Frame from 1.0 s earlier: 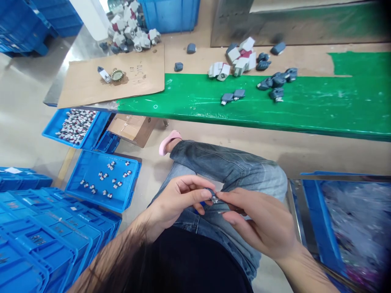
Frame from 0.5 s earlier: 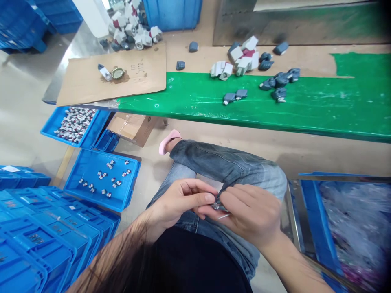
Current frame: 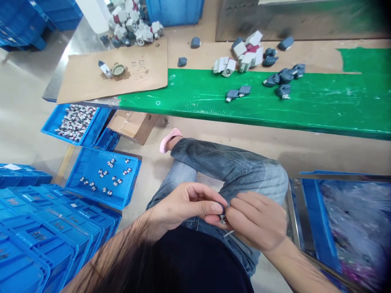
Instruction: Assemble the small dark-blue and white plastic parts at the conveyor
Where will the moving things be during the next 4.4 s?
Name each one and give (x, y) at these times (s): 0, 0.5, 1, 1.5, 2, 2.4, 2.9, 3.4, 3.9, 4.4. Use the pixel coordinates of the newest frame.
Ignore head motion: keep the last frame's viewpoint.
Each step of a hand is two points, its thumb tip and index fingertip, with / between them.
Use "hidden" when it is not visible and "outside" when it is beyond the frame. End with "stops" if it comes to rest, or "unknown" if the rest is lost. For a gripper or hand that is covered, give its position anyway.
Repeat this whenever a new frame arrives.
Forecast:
small dark-blue plastic part: (222, 216) (215, 204) (211, 212) (212, 208) (210, 221) (208, 222) (208, 219) (207, 207) (205, 200) (207, 206)
thin metal pick tool: (229, 234) (224, 219) (220, 205) (222, 211) (227, 222) (220, 226) (220, 230) (220, 234) (214, 193) (215, 211)
left hand: (226, 208)/(225, 204) (216, 200)/(219, 201) (216, 217)/(199, 201) (212, 218)/(199, 207) (218, 233)/(198, 215) (210, 235)/(203, 226) (217, 196)/(197, 219) (203, 170)/(196, 201) (204, 174)/(204, 202) (202, 178)/(201, 204)
right hand: (208, 211)/(230, 221) (208, 210)/(233, 222) (210, 212)/(228, 218) (202, 210)/(225, 224) (208, 229)/(225, 231) (206, 235)/(234, 238) (196, 226)/(215, 223) (190, 220)/(215, 221) (221, 209)/(212, 194) (207, 212)/(207, 205)

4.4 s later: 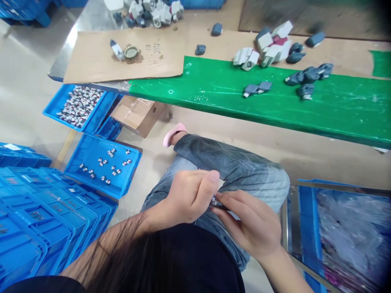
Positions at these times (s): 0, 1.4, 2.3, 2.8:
small dark-blue plastic part: (214, 201) (215, 193) (208, 198) hidden
left hand: (213, 172)/(207, 198) (211, 178)/(215, 195) (214, 183)/(210, 205) (225, 190)/(212, 206)
right hand: (214, 207)/(214, 200) (216, 199)/(217, 193) (221, 205)/(213, 202) (241, 216)/(219, 216)

